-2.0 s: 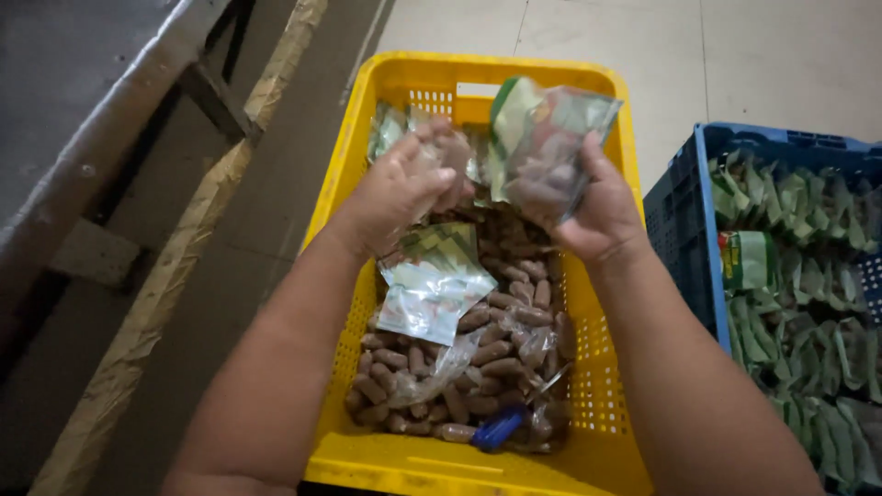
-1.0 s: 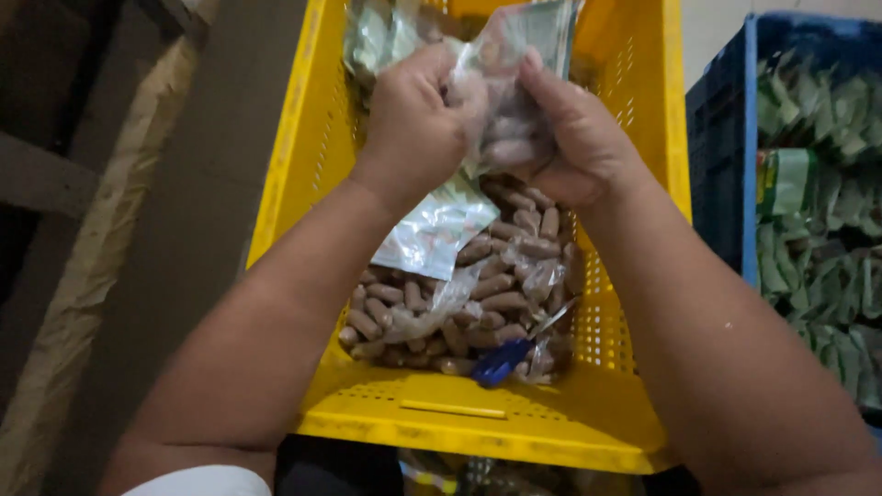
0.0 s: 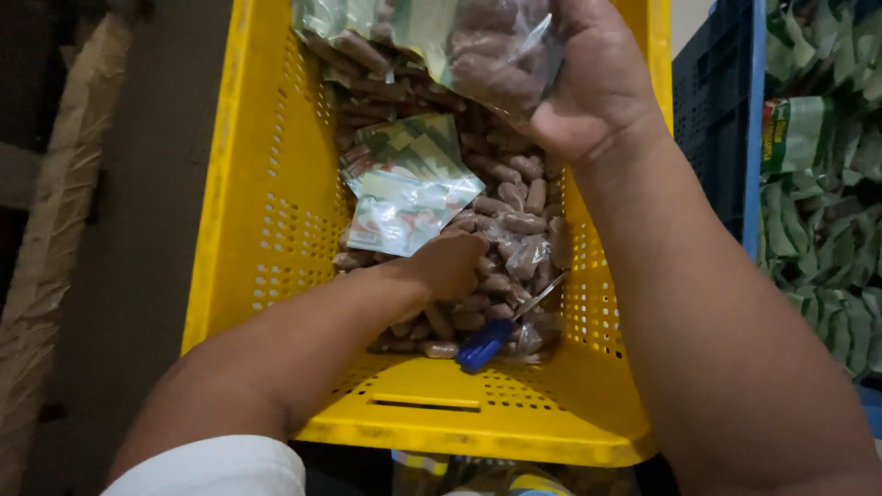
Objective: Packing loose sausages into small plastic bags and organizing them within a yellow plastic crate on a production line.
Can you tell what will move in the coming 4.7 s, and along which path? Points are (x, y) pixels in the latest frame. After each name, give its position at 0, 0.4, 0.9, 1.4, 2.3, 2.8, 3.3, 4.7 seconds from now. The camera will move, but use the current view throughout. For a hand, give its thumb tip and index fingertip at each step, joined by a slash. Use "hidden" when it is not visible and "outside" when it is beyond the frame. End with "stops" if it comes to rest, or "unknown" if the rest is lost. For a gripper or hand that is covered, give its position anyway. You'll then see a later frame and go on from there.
green-labelled plastic sausage bag: (485, 48) outside (435, 53) (446, 66) (451, 82) (501, 79) outside (426, 92)
small brown sausages: (475, 262) (415, 66) (386, 16) (422, 50) hidden hidden hidden hidden
small brown sausages: hidden hidden hidden hidden hidden (498, 282) (441, 81) (401, 69)
left hand: (476, 278)/(477, 266) (411, 77)/(411, 74) outside/(365, 8) (409, 46)/(362, 58) (388, 69)/(354, 66) (501, 305)/(498, 287) (442, 75)/(441, 82) (392, 38)/(387, 62)
right hand: outside outside outside/(414, 8) (461, 18)/(443, 35) (483, 16)/(460, 21) outside/(525, 22) outside (454, 3)/(430, 46)

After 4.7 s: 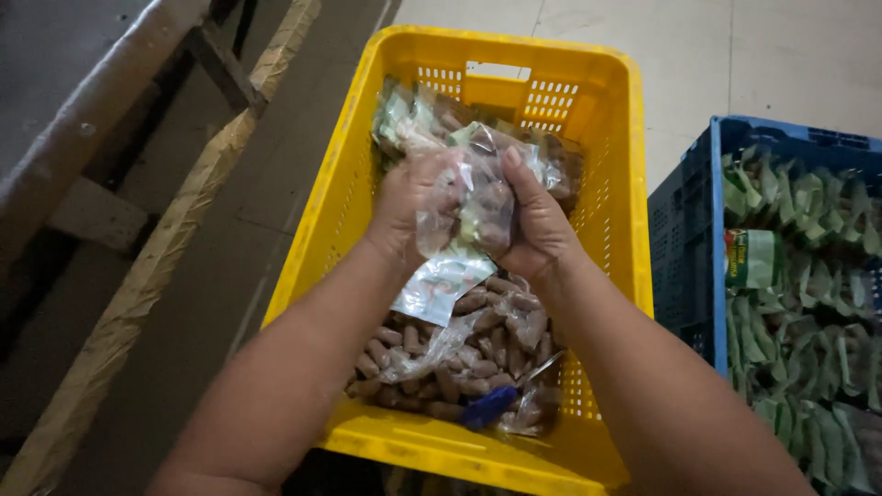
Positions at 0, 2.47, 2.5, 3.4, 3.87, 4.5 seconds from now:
green-labelled plastic sausage bag: (475, 193) (527, 157) (526, 159) (479, 174) (483, 165) (460, 110)
right hand: (503, 142)/(481, 164) (578, 109)/(528, 119) (576, 108)/(524, 121) (493, 157)/(485, 154) (502, 140)/(475, 151) (635, 121)/(607, 129)

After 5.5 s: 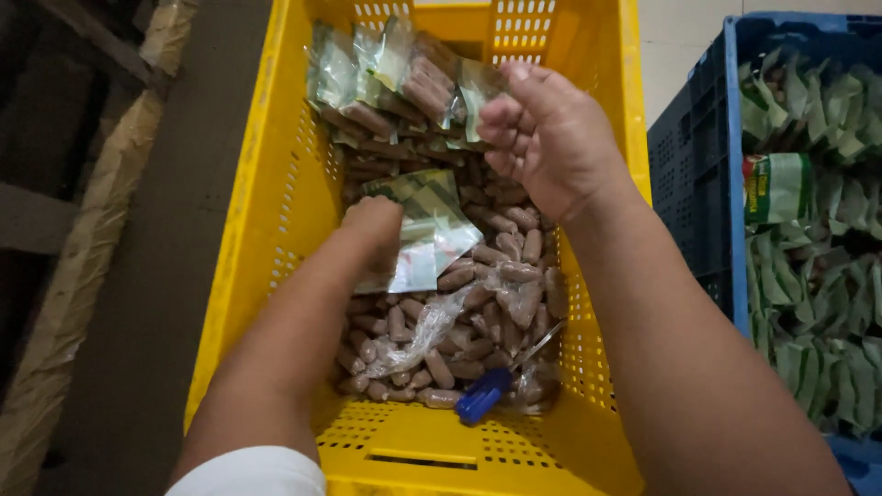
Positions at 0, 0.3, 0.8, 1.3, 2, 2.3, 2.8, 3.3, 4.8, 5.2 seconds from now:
green-labelled plastic sausage bag: (400, 241) (414, 139) (428, 172) (430, 183) (469, 193) (464, 191) (448, 203) (394, 131) (461, 124) (471, 123)
crumpled clear plastic casing: (425, 331) (425, 331) (425, 331) (425, 331) (425, 331) (425, 331) (425, 331) (425, 331) (448, 313) (406, 288)
small brown sausages: hidden hidden hidden hidden (467, 265) (400, 145) (463, 181) (432, 145) (492, 111) (500, 110)
left hand: (390, 251)/(390, 234) (403, 170)/(393, 156) (441, 180)/(425, 176) (405, 159)/(404, 170) (466, 250)/(483, 256) (412, 155)/(401, 142) (451, 182)/(447, 191) (400, 134)/(377, 137) (441, 337)/(444, 303) (444, 239)/(433, 244)
right hand: (507, 73)/(502, 83) (432, 128)/(430, 159) (439, 143)/(431, 139) (463, 136)/(454, 94) (476, 119)/(468, 96) (466, 129)/(457, 117) (451, 124)/(461, 152) (484, 80)/(478, 86) (512, 88)/(501, 65) (515, 86)/(504, 57)

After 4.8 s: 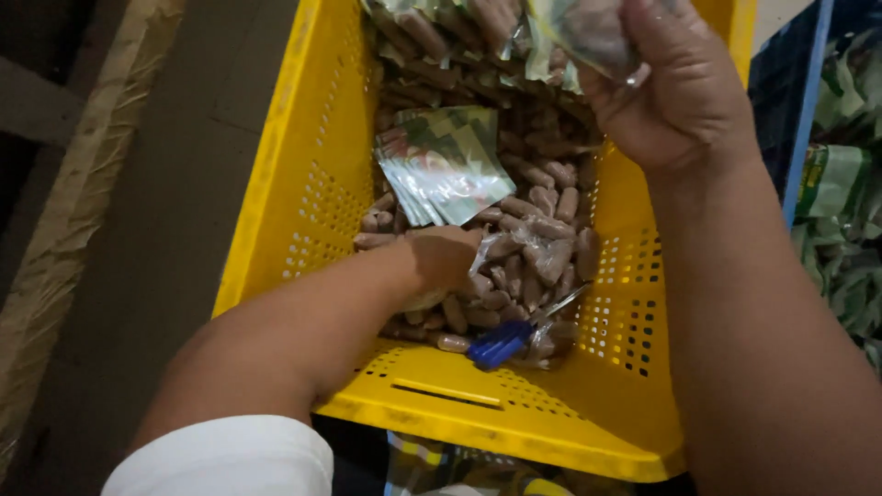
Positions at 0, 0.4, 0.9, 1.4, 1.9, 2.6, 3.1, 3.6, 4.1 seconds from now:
green-labelled plastic sausage bag: (593, 34) (604, 35) (615, 34) (608, 39) (620, 33) outside outside outside (482, 131)
crumpled clear plastic casing: (478, 262) (446, 228) (466, 246) (469, 260) (458, 228) (463, 256) (346, 132) (360, 130) (389, 163)
small brown sausages: (601, 34) (610, 35) (623, 34) (614, 37) (625, 34) (617, 25) (601, 34) (618, 36) (519, 150)
small brown sausages: hidden hidden hidden hidden hidden (532, 212) (401, 39) (419, 23) (432, 49)
left hand: (470, 284)/(473, 251) (492, 182)/(481, 186) (516, 178)/(518, 184) (494, 223)/(505, 212) (532, 183)/(488, 208) (539, 214)/(537, 215) (350, 14)/outside outside (446, 35)/(429, 25)
right hand: (639, 6)/outside (640, 5)/outside outside outside outside outside outside outside (519, 80)/(491, 90)

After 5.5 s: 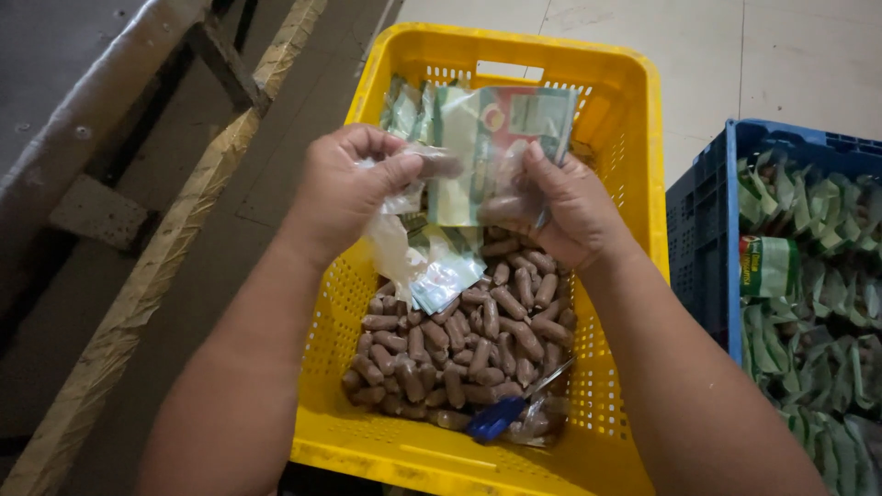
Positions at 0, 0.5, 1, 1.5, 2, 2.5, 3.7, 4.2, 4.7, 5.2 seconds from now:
green-labelled plastic sausage bag: (503, 156) (501, 169) (544, 149) (541, 130) (531, 135) (507, 171) (553, 144) (547, 127) (504, 160) (514, 183)
crumpled clear plastic casing: (393, 241) (448, 268) (439, 293) (428, 258) (414, 213) (454, 228) hidden (407, 208) (430, 207) (449, 202)
small brown sausages: (434, 165) (489, 190) (552, 163) (545, 160) (534, 163) hidden hidden hidden hidden hidden
small brown sausages: hidden hidden hidden hidden (430, 147) (485, 161) hidden hidden hidden hidden
small brown sausages: hidden hidden hidden hidden hidden hidden hidden (412, 155) (459, 140) (500, 160)
left hand: (428, 160)/(412, 155) (472, 194)/(458, 203) (488, 226)/(492, 234) (546, 289)/(544, 272) (427, 146)/(425, 132) (481, 161)/(469, 151) (527, 335)/(541, 289) (404, 143)/(399, 138) (443, 125)/(423, 121) (490, 162)/(458, 168)
right hand: (531, 142)/(515, 149) (501, 170)/(497, 167) (600, 117)/(548, 119) (595, 114)/(551, 114) (582, 111)/(531, 122) (525, 154)/(507, 150) (628, 111)/(589, 131) (644, 105)/(550, 110) (578, 114)/(506, 142) (516, 153)/(500, 170)

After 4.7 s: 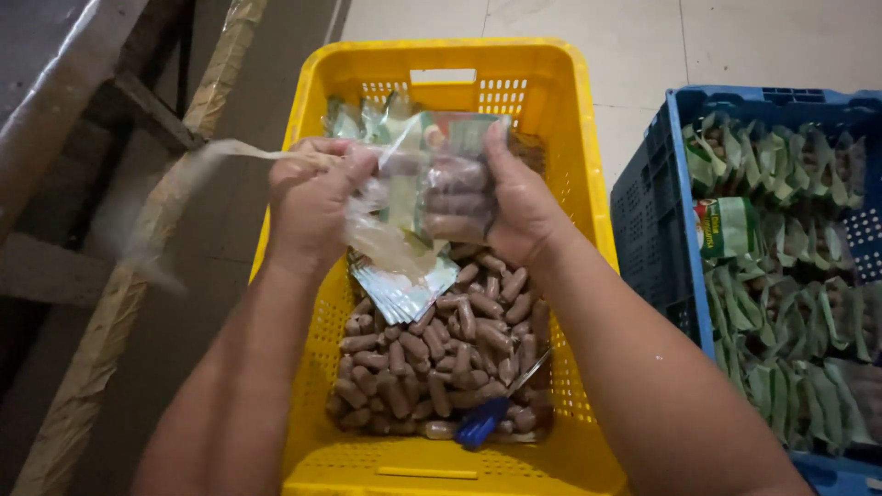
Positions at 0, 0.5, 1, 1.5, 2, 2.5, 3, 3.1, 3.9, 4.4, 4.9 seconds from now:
green-labelled plastic sausage bag: (441, 176) (456, 197) (454, 198) (448, 200) (489, 180) (496, 173) (493, 147) (484, 144) (449, 184) (456, 171) (461, 194)
crumpled clear plastic casing: (375, 234) (394, 225) (406, 263) (413, 274) (407, 271) (408, 254) (409, 240) (374, 225) (403, 223) (397, 218) (428, 209)
small brown sausages: (393, 163) (438, 176) hidden hidden hidden hidden hidden hidden hidden hidden hidden
small brown sausages: hidden hidden hidden hidden hidden hidden hidden (362, 167) (414, 158) (421, 153) (438, 172)
left hand: (373, 152)/(353, 149) (428, 179)/(399, 190) (427, 171)/(398, 181) (409, 185)/(367, 192) (409, 191)/(390, 178) (498, 351)/(503, 336) (414, 199)/(418, 210) (367, 153)/(361, 150) (420, 147)/(396, 158) (393, 134)/(372, 155) (420, 179)/(409, 184)
right hand: (501, 121)/(442, 156) (451, 167)/(441, 185) (461, 165)/(449, 172) (463, 166)/(437, 167) (502, 145)/(471, 136) (531, 125)/(509, 121) (541, 108)/(501, 112) (533, 107)/(490, 116) (474, 150)/(436, 158) (480, 133)/(443, 144) (456, 163)/(438, 172)

